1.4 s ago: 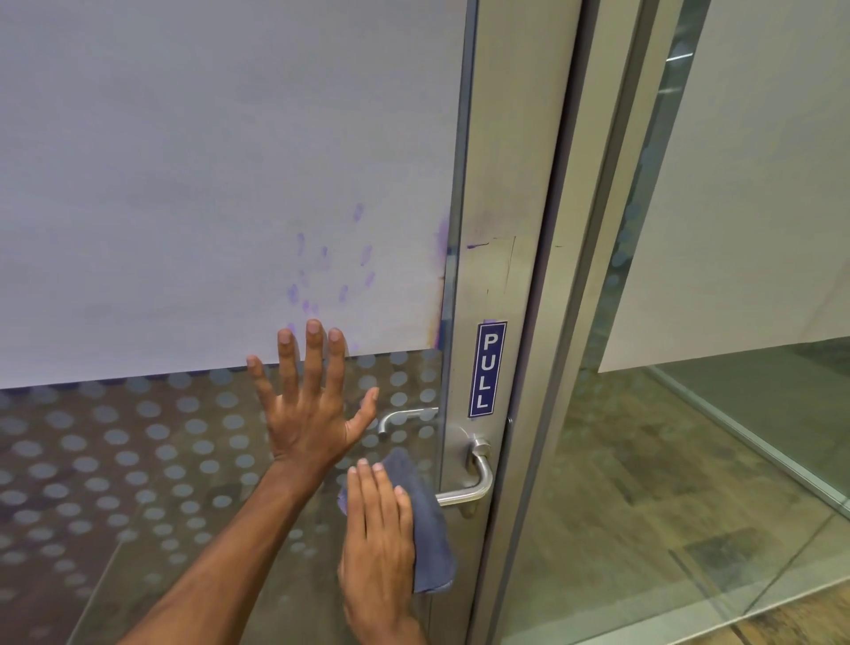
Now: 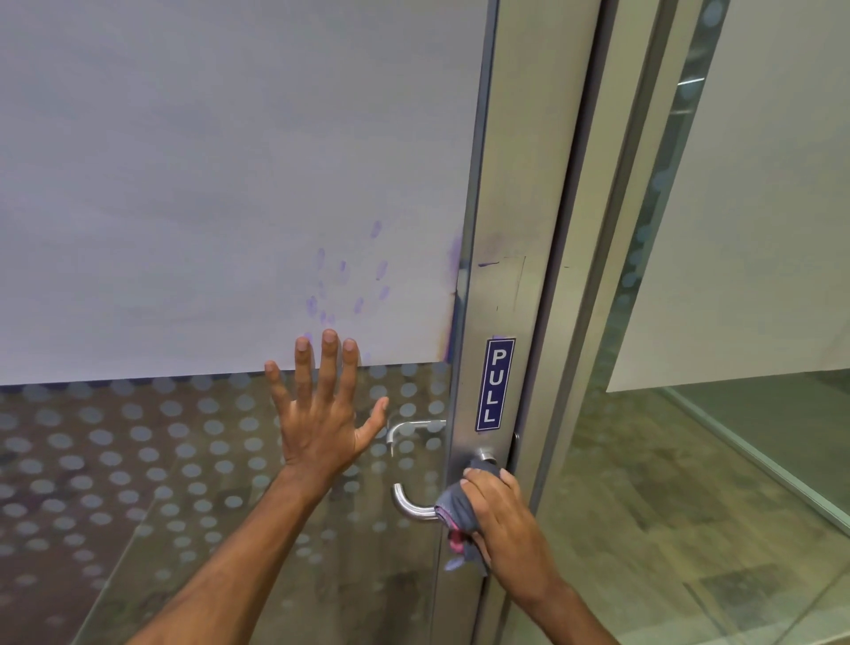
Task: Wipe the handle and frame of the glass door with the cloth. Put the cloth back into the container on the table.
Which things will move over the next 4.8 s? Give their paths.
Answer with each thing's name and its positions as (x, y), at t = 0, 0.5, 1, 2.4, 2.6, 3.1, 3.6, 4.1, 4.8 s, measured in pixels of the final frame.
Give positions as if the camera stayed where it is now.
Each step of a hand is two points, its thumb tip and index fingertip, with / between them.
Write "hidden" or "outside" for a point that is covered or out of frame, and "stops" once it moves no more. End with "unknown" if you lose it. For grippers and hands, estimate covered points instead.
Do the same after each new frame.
gray and pink cleaning cloth: (462, 516) (474, 537) (491, 568) outside outside outside hidden hidden hidden
left hand: (383, 392)/(344, 338) (382, 396)/(342, 336) (405, 485)/(408, 459) outside outside outside unknown

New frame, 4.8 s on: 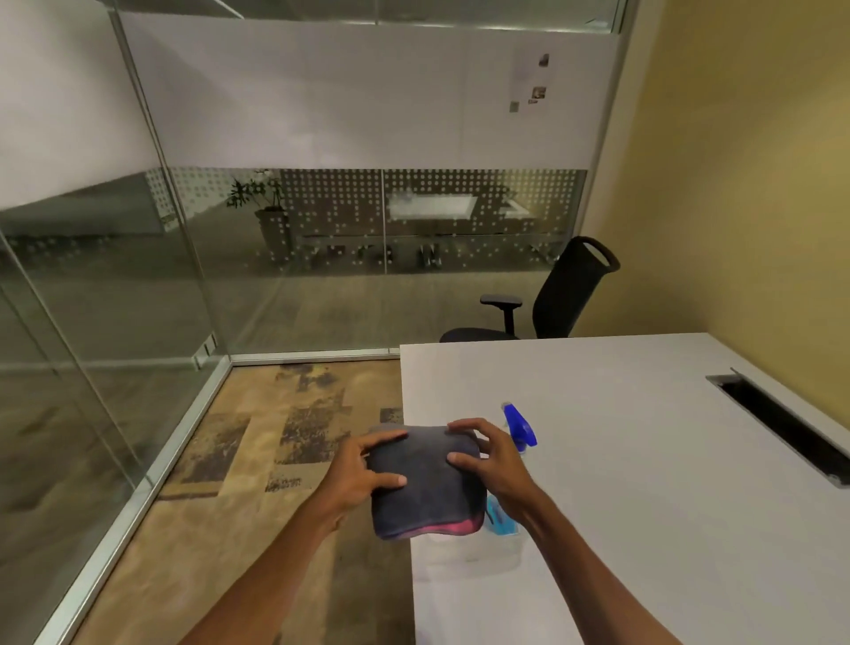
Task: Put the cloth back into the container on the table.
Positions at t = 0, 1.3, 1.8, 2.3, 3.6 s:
gray and pink cleaning cloth: (426, 483) (448, 466) (452, 498) (456, 513) (450, 513)
left hand: (408, 487)/(407, 433) (431, 442)/(424, 423) (441, 478)/(426, 460) (446, 482)/(433, 460) (453, 516)/(437, 487)
right hand: (447, 449)/(451, 423) (440, 460)/(453, 451) (454, 508)/(469, 495) (453, 529)/(477, 504) (457, 513)/(454, 477)

